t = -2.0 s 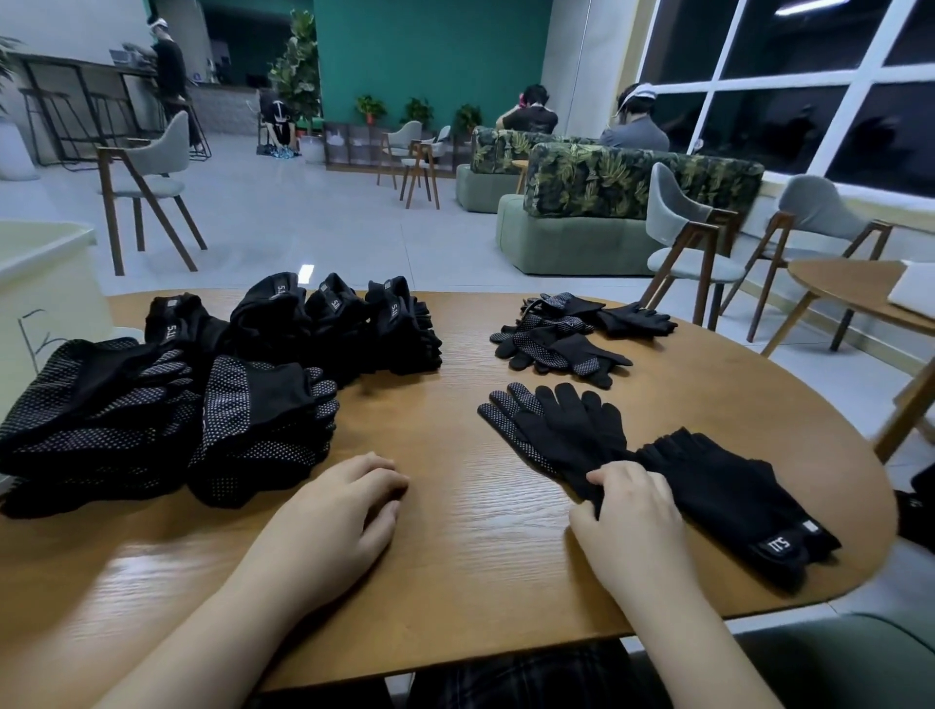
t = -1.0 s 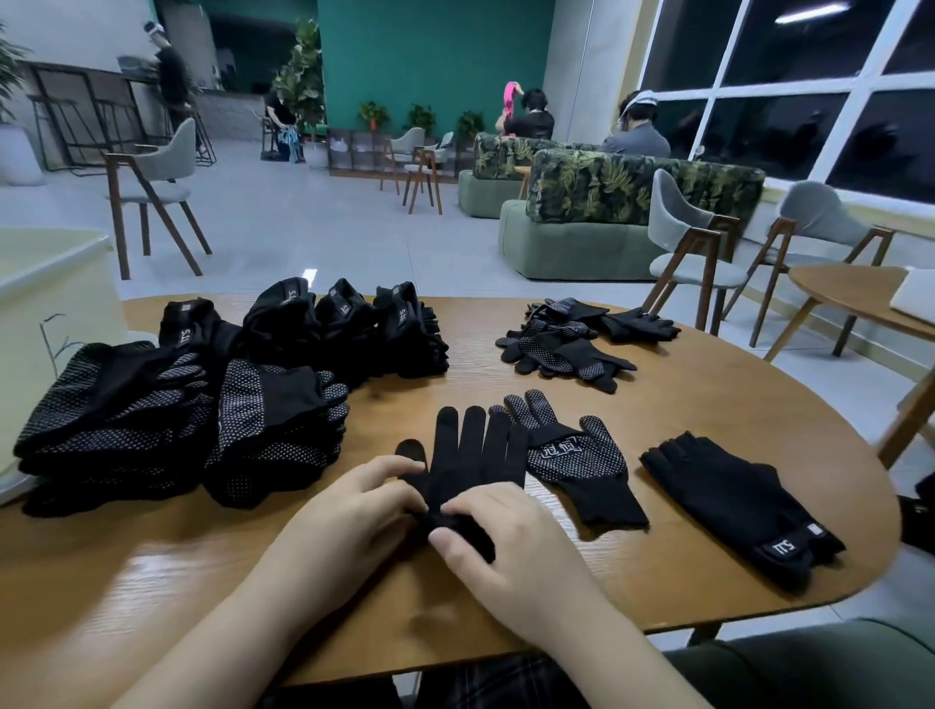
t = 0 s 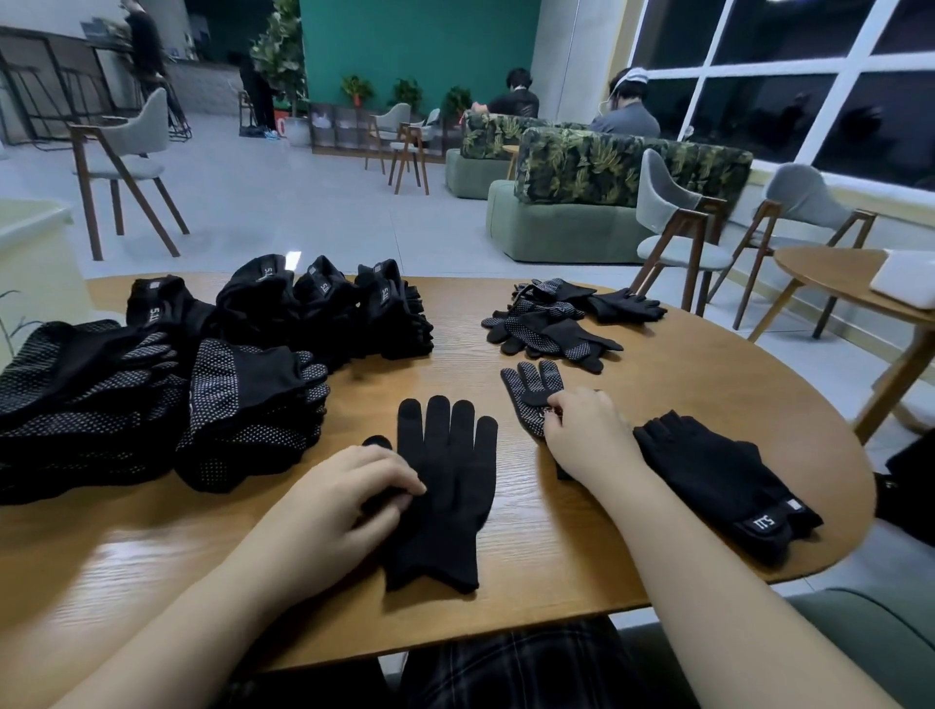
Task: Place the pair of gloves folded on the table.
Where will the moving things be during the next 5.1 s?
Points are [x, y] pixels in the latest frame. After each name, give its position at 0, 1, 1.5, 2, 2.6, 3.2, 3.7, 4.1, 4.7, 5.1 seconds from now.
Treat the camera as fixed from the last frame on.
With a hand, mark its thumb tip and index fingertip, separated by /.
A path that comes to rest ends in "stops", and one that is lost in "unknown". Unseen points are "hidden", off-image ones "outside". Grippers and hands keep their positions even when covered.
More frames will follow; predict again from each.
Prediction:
black dotted knit glove: [574, 341] [558, 317] [420, 418] [404, 447] [403, 440] [422, 339] [434, 344] [447, 334] [450, 447] [447, 485]
left hand: [408, 502]/[426, 495] [460, 512]/[485, 454] [395, 428]/[377, 373] [378, 461]/[391, 437] [369, 428]/[360, 392] [413, 326]/[417, 321] [411, 313]/[422, 304] [440, 318]/[441, 310] [441, 514]/[432, 499] [418, 573]/[420, 559]
right hand: [550, 403]/[548, 399] [561, 333]/[567, 306] [436, 402]/[423, 357] [418, 445]/[426, 435] [421, 479]/[413, 469] [442, 286]/[427, 281] [468, 305]/[467, 302] [468, 308]/[467, 299] [466, 505]/[468, 490] [463, 551]/[457, 535]

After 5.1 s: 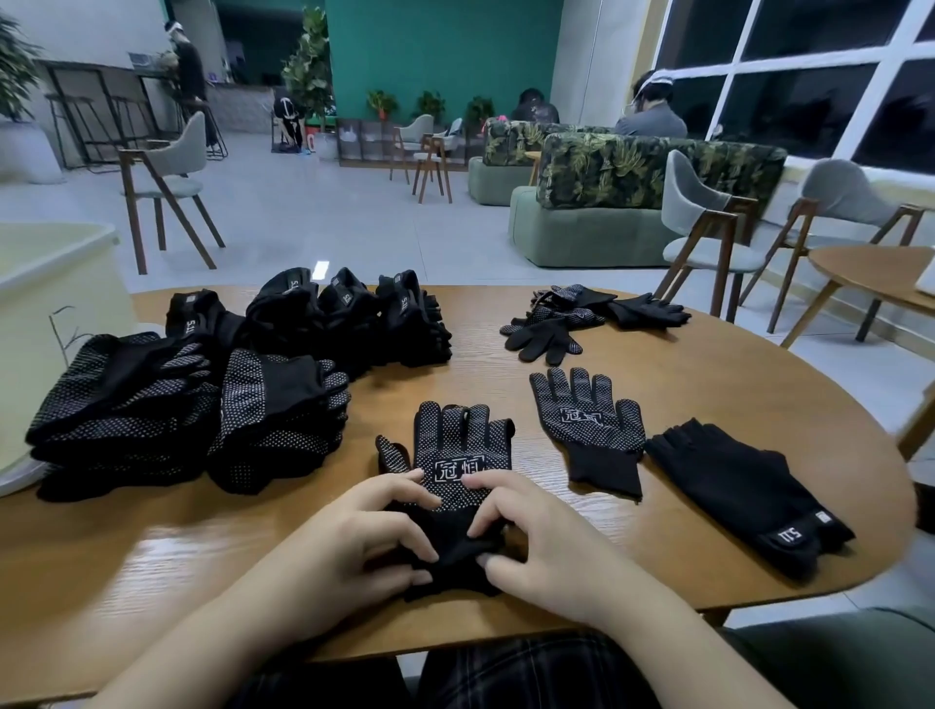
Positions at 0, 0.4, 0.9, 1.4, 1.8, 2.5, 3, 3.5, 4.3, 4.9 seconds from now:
left hand: [431, 576]/[434, 562] [433, 598]/[430, 586] [433, 520]/[442, 517] [403, 457]/[423, 440] [375, 456]/[398, 439] [391, 450]/[410, 428] [400, 449]/[396, 422] [400, 453]/[409, 427] [402, 525]/[419, 515] [407, 543]/[424, 527]
right hand: [477, 556]/[469, 540] [481, 551]/[491, 560] [484, 460]/[470, 445] [485, 404]/[469, 385] [450, 406]/[458, 413] [456, 392]/[458, 394] [491, 430]/[489, 426] [497, 444]/[498, 427] [504, 529]/[472, 508] [515, 538]/[487, 529]

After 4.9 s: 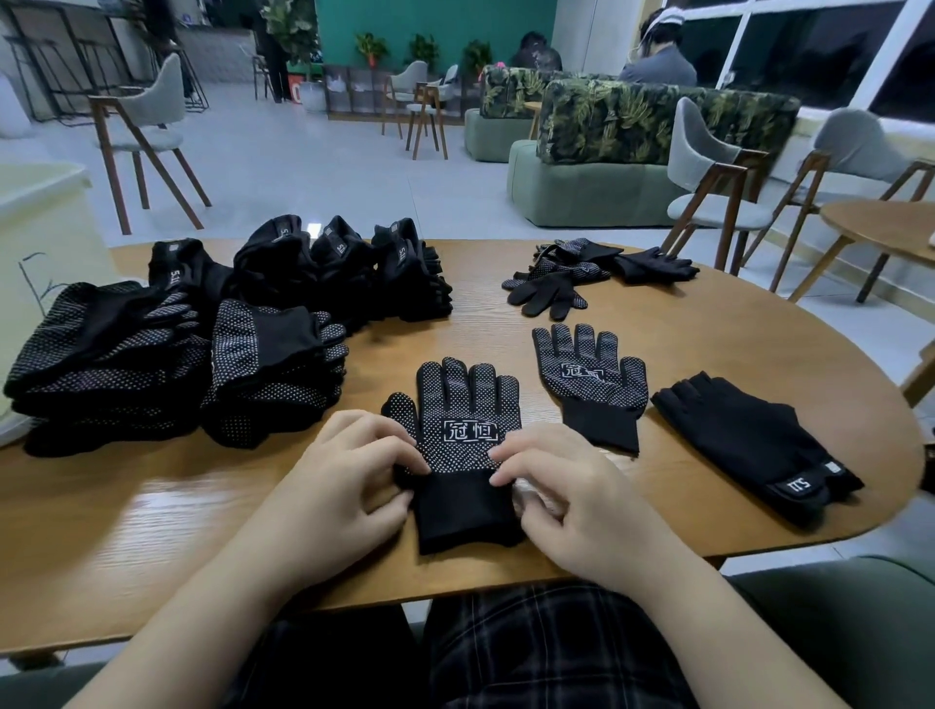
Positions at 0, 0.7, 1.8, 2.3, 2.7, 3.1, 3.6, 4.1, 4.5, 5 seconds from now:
black dotted knit glove: hidden [470, 451] [464, 404] [461, 419] [455, 391] [393, 362] [307, 293] [230, 288] [245, 306] [259, 306]
black dotted knit glove: [463, 453] [468, 423] [461, 396] [458, 411] [452, 382] [394, 352] [305, 287] [229, 280] [244, 299] [259, 299]
left hand: [412, 495]/[429, 479] [436, 466]/[437, 460] [397, 417]/[429, 386] [426, 381]/[396, 343] [432, 354]/[429, 314] [394, 321]/[418, 308] [303, 248]/[321, 232] [229, 270]/[234, 250] [254, 304]/[217, 253] [252, 308]/[260, 282]
right hand: [522, 489]/[494, 480] [492, 445]/[482, 435] [457, 370]/[451, 358] [479, 375]/[483, 362] [447, 363]/[454, 281] [405, 356]/[407, 326] [362, 295]/[341, 274] [280, 249]/[265, 233] [265, 279]/[267, 255] [320, 287]/[306, 269]

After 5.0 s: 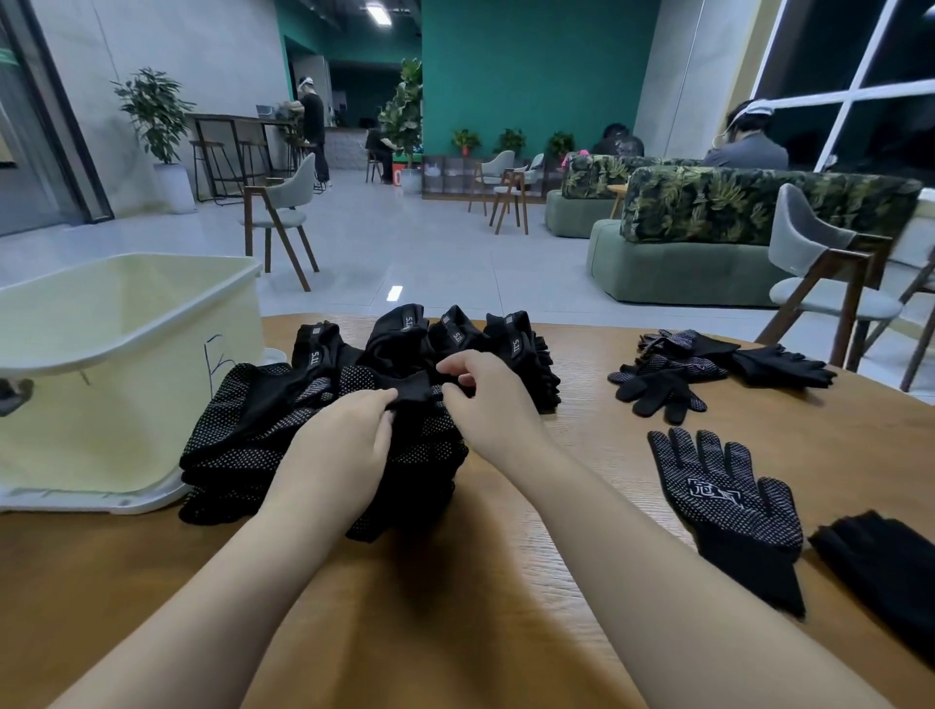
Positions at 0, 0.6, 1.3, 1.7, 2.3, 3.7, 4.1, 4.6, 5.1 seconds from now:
black dotted knit glove: [729, 509] [729, 509] [725, 505] [624, 495] [576, 499] [561, 466] [562, 535] [601, 414] [553, 559]
black dotted knit glove: [659, 390] [659, 390] [659, 390] [659, 390] [659, 390] [664, 397] [675, 447] [676, 465] [672, 462]
left hand: [389, 402]/[395, 374] [437, 454]/[420, 422] [583, 603]/[590, 518] [614, 614]/[605, 509] [606, 559]/[596, 546] [635, 592]/[581, 442] [558, 511]/[569, 491] [599, 397]/[597, 389] [548, 618]/[544, 586]
right hand: [448, 382]/[435, 362] [491, 453]/[462, 411] [702, 560]/[710, 524] [632, 560]/[619, 542] [667, 463]/[666, 433] [676, 426]/[670, 433] [699, 461]/[704, 491] [720, 485]/[711, 438] [729, 496]/[702, 432]

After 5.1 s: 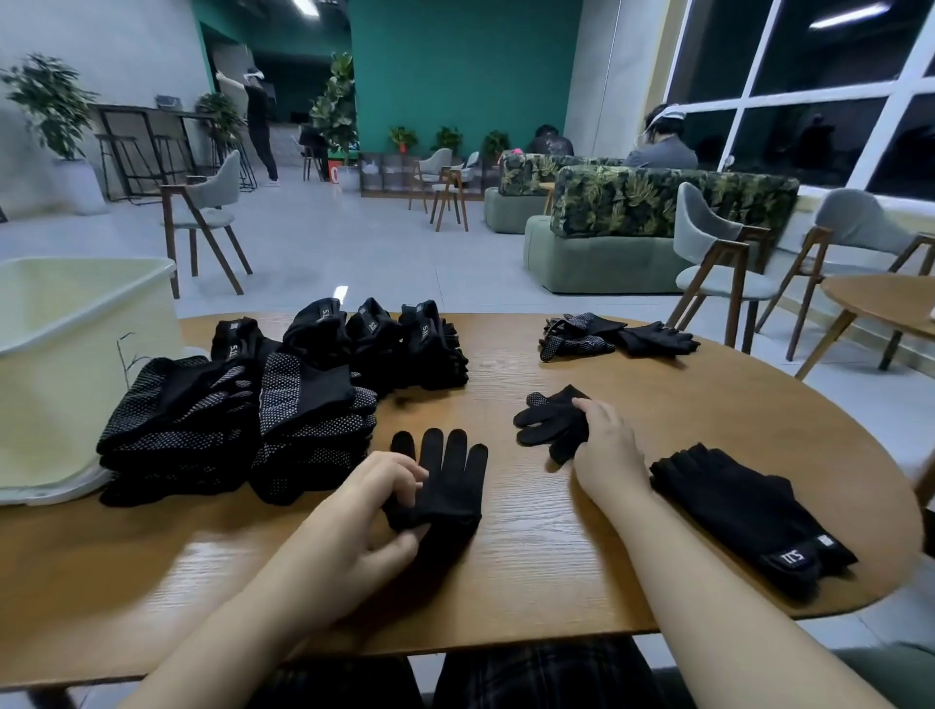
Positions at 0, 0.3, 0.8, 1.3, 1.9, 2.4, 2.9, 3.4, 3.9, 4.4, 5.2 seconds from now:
black dotted knit glove: [438, 497] [425, 507] [434, 495] [451, 525] stops
black dotted knit glove: [555, 421] [543, 421] [560, 411] [520, 423] [568, 444] [589, 437] stops
black dotted knit glove: [574, 345] [574, 345] [574, 345] [574, 345] [574, 345] [574, 345] [574, 345] [538, 360] [536, 387] [596, 357] [471, 375]
black dotted knit glove: [587, 326] [587, 326] [587, 326] [587, 326] [587, 326] [587, 326] [587, 326] [542, 338] [508, 363] [541, 392] [541, 392]
left hand: [422, 534]/[417, 508] [415, 588]/[443, 553] [461, 548]/[493, 514] [450, 506]/[470, 484] [437, 502]/[454, 493] [455, 483]/[471, 475] [433, 464]/[458, 468] [445, 474]/[461, 469] [450, 477]/[457, 474] [463, 470]/[474, 461] [440, 353]/[449, 337]
right hand: [597, 443]/[578, 394] [573, 426]/[571, 406] [578, 401]/[572, 402] [546, 422]/[531, 367] [549, 460]/[568, 412] [557, 392]/[575, 379] [534, 363]/[538, 343] [538, 376]/[551, 397] [544, 383]/[544, 380] [606, 318]/[601, 316] [501, 369]/[490, 357]

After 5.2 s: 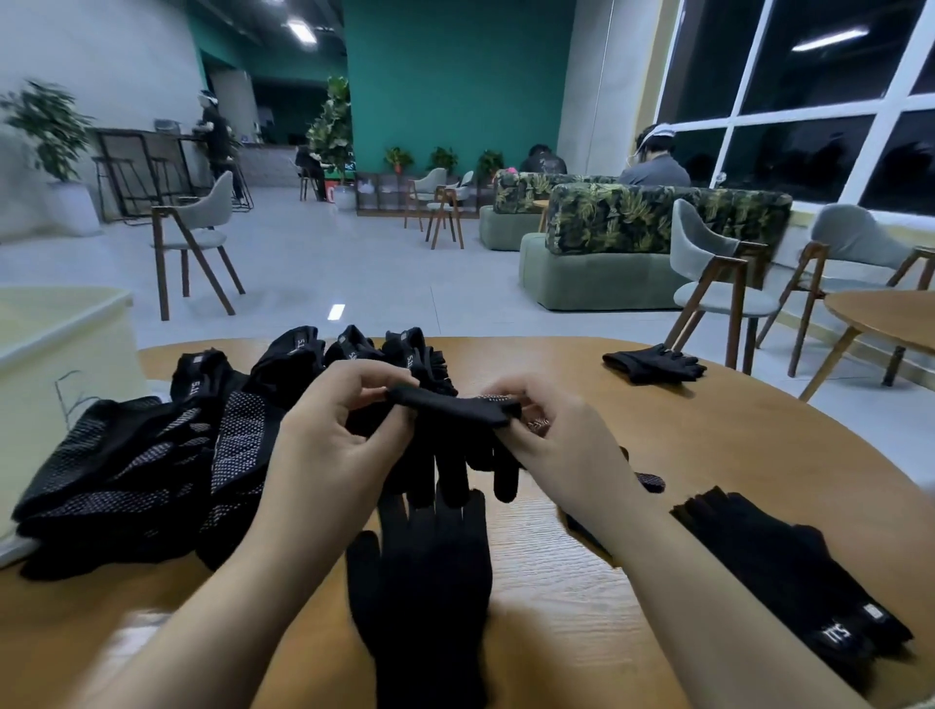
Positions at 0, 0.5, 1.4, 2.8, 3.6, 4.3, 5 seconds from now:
black dotted knit glove: [450, 431] [417, 463] [421, 599] [433, 594] [434, 597] [431, 598] [441, 597]
left hand: [414, 401]/[424, 385] [379, 448]/[394, 423] [383, 686]/[413, 677] [428, 504]/[432, 458] [402, 524]/[408, 500] [381, 535]/[403, 521] [426, 565]/[420, 544]
right hand: [490, 414]/[475, 402] [471, 431]/[433, 422] [453, 630]/[420, 599] [453, 499]/[432, 452] [405, 484]/[433, 487] [475, 495]/[486, 509] [475, 527]/[495, 540]

